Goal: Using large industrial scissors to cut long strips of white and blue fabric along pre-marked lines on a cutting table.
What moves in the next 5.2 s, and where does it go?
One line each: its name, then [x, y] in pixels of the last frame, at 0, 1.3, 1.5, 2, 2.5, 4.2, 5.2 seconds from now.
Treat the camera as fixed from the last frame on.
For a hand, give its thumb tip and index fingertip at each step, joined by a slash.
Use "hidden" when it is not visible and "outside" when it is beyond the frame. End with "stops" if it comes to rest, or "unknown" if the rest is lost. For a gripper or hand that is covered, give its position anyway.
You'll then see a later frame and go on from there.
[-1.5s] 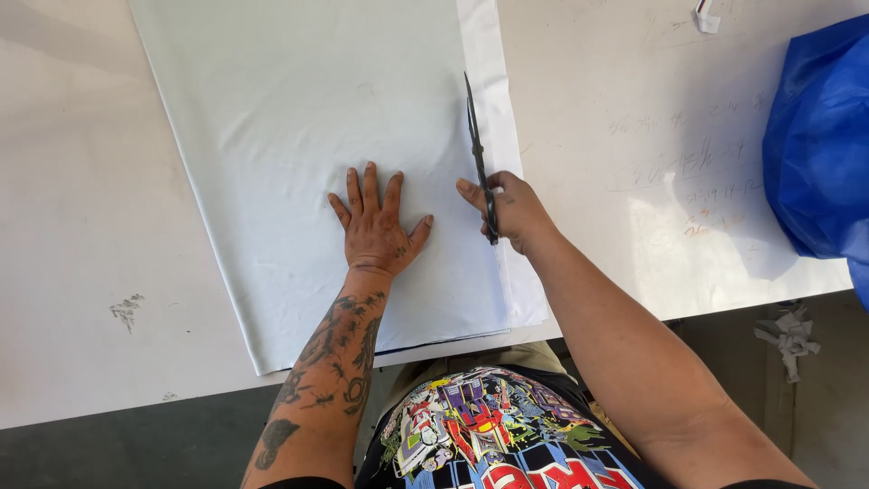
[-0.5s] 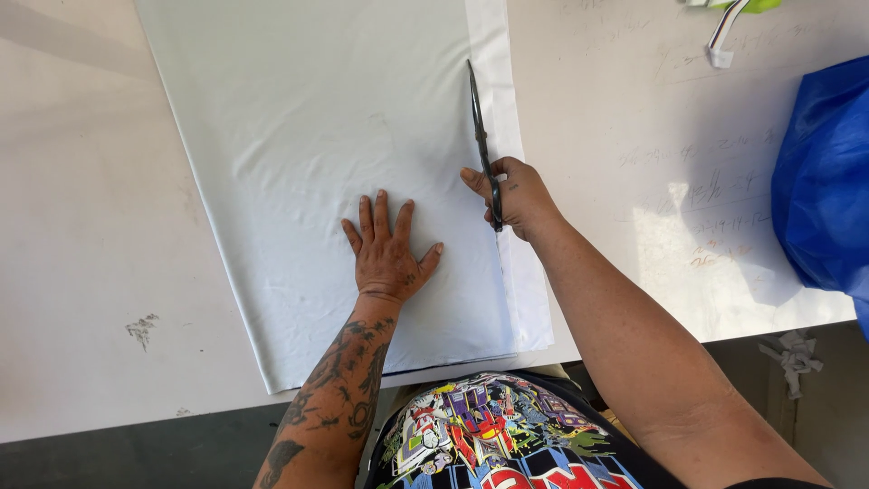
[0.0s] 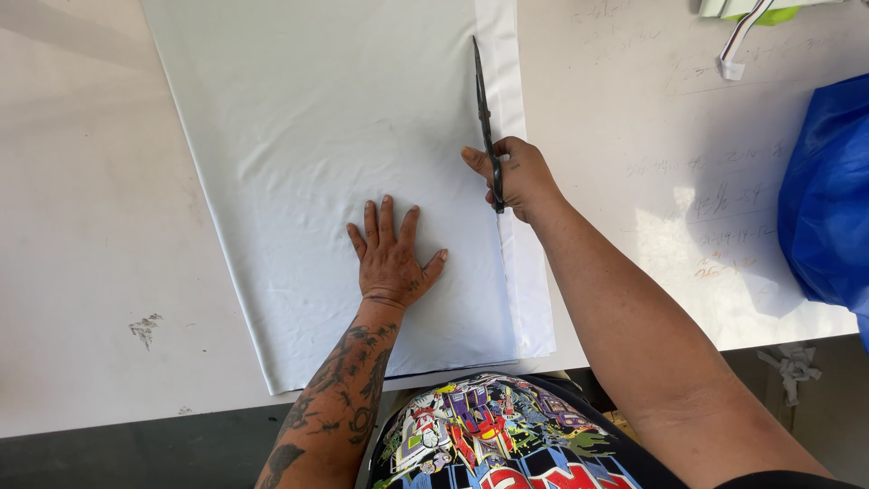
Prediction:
large black scissors: [486, 124] [472, 36] [471, 29] [467, 2] outside hidden [493, 407]
left hand: [444, 254]/[415, 211] [442, 256]/[416, 212] [444, 255]/[415, 213] [444, 255]/[416, 213] [443, 257]/[416, 217] [445, 272]/[427, 230] [467, 387]/[471, 352]
right hand: [456, 146]/[485, 160] [441, 47]/[471, 81] [444, 49]/[472, 70] [438, 19]/[466, 43] outside/[462, 23] unknown

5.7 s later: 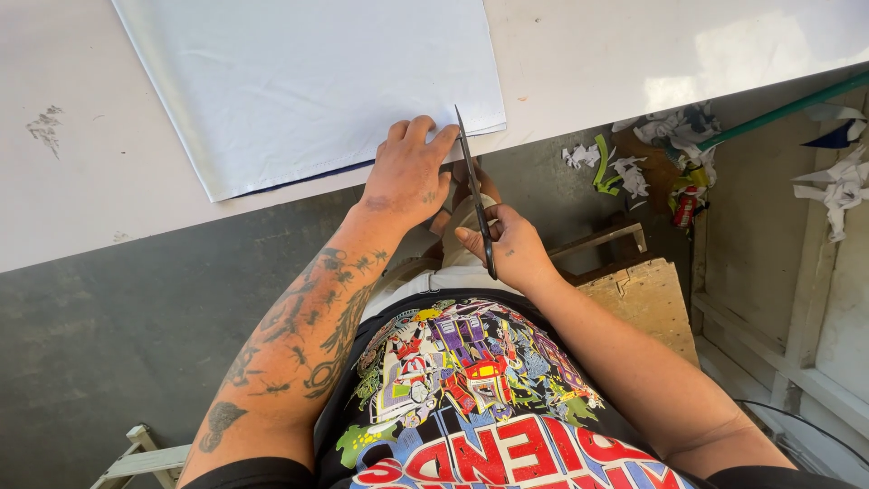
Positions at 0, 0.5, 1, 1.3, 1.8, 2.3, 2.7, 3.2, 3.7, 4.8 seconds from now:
large black scissors: [475, 190] [474, 183] [476, 183] [474, 172] [470, 157] [461, 128] [455, 100] [450, 86] [441, 56] outside
left hand: [444, 175]/[450, 134] [444, 176]/[452, 133] [443, 176]/[452, 134] [440, 177]/[449, 143] [436, 184]/[446, 160] stops
right hand: [458, 228]/[479, 221] [455, 222]/[478, 216] [460, 224]/[479, 220] [455, 213]/[477, 209] [451, 198]/[472, 196] [442, 159]/[466, 166] [431, 134]/[461, 146] [424, 119]/[454, 131] [413, 89]/[448, 108] [388, 4]/[430, 39]

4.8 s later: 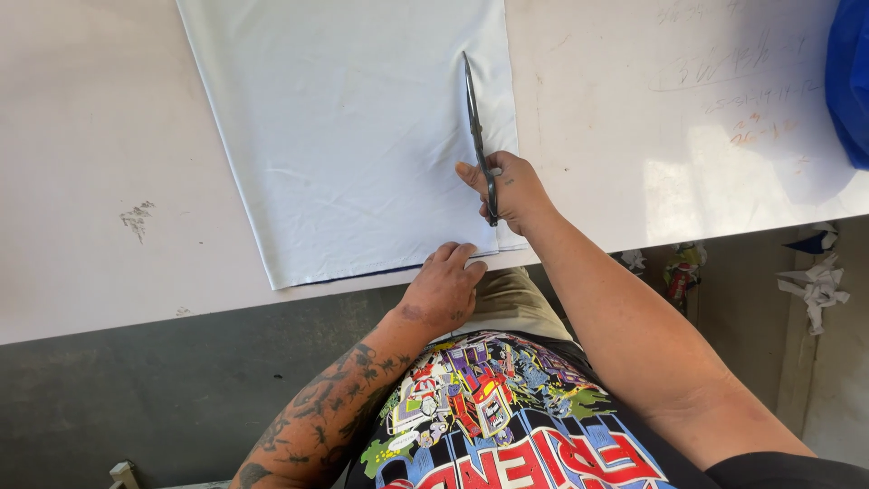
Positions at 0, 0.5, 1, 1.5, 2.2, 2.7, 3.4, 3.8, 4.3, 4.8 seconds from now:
large black scissors: [478, 137] [475, 104] [470, 80] [464, 39] [463, 9] outside outside outside outside outside
left hand: [472, 290]/[481, 269] [473, 280]/[482, 256] [388, 147]/[376, 114] [395, 152]/[375, 120] stops
right hand: [452, 159]/[477, 173] [447, 127]/[475, 145] [441, 97]/[471, 120] [435, 53]/[467, 86] [433, 28]/[464, 61] outside/[462, 26] outside outside outside outside

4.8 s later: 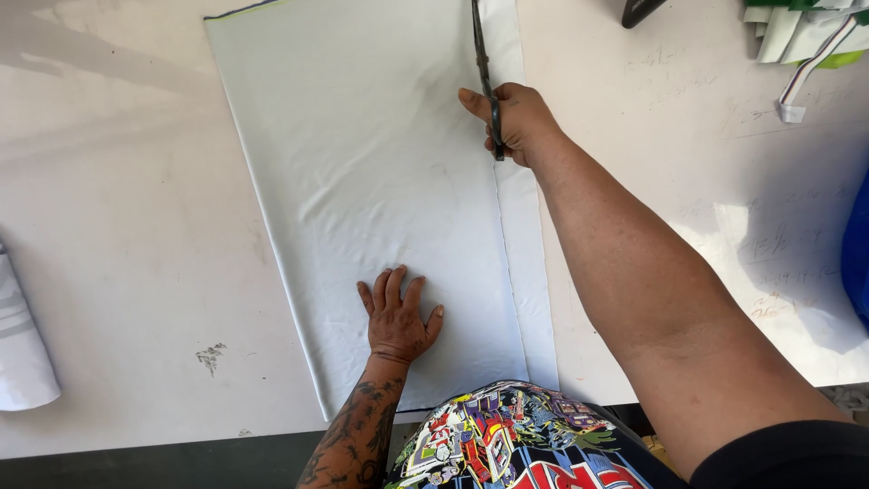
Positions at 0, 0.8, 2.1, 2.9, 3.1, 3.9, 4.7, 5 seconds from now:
large black scissors: [485, 71] [478, 40] [534, 419] [503, 445] [503, 440] [503, 423] [499, 403] [501, 412]
left hand: [438, 308]/[419, 282] [438, 309]/[420, 284] [440, 301]/[423, 271] [474, 416]/[478, 381] [475, 419]/[483, 383] [475, 422]/[485, 383] [472, 426]/[481, 392] [472, 426]/[479, 396]
right hand: [456, 89]/[479, 108] [448, 46]/[474, 80] [520, 462]/[530, 427] [488, 485]/[504, 457] [487, 478]/[503, 454] [485, 463]/[502, 440] [484, 438]/[499, 419] [483, 444]/[498, 428]

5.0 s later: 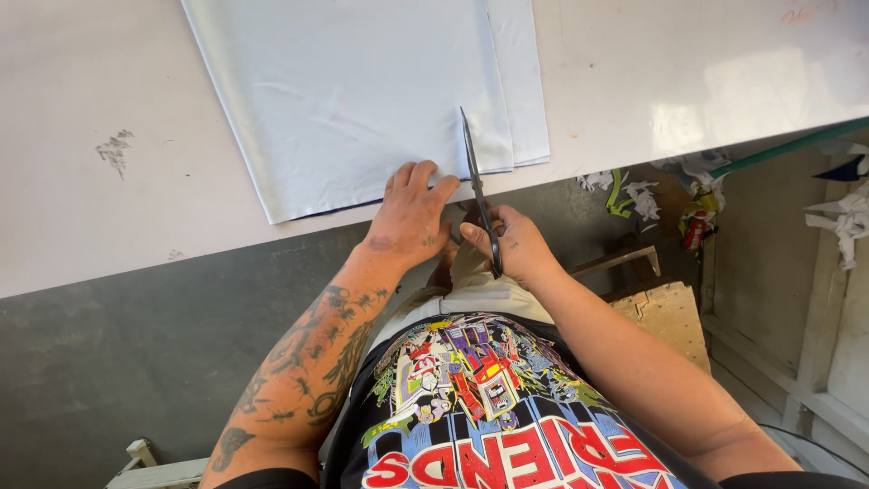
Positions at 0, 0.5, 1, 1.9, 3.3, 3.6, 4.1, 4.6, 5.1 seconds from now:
large black scissors: [478, 190] [472, 166] [467, 140] [454, 83] [438, 6] outside outside outside outside
left hand: [445, 222]/[452, 185] [443, 228]/[448, 193] [443, 229]/[445, 195] [441, 229]/[449, 194] [341, 18]/outside [344, 21]/outside [345, 29]/outside [348, 30]/outside [351, 35]/outside
right hand: [457, 221]/[476, 222] [448, 197]/[469, 203] [441, 174]/[463, 181] [424, 106]/[455, 131] [405, 31]/[443, 65] outside/[437, 39] outside/[431, 15] outside outside

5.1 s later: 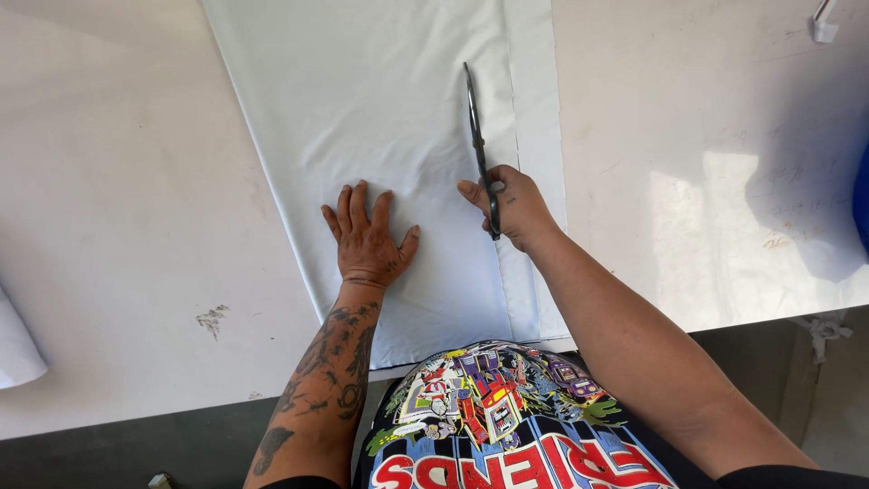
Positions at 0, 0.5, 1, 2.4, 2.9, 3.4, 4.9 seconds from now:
large black scissors: [479, 149] [476, 116] [469, 80] outside outside outside [496, 398]
left hand: [415, 231]/[389, 198] [414, 231]/[389, 197] [414, 231]/[388, 198] [414, 232]/[387, 202] [414, 232]/[387, 203] [414, 232]/[386, 201] [464, 369]/[467, 339]
right hand: [453, 178]/[478, 187] [448, 144]/[473, 158] [441, 106]/[467, 124] outside/[451, 38] outside/[446, 10] outside [483, 437]/[496, 409]

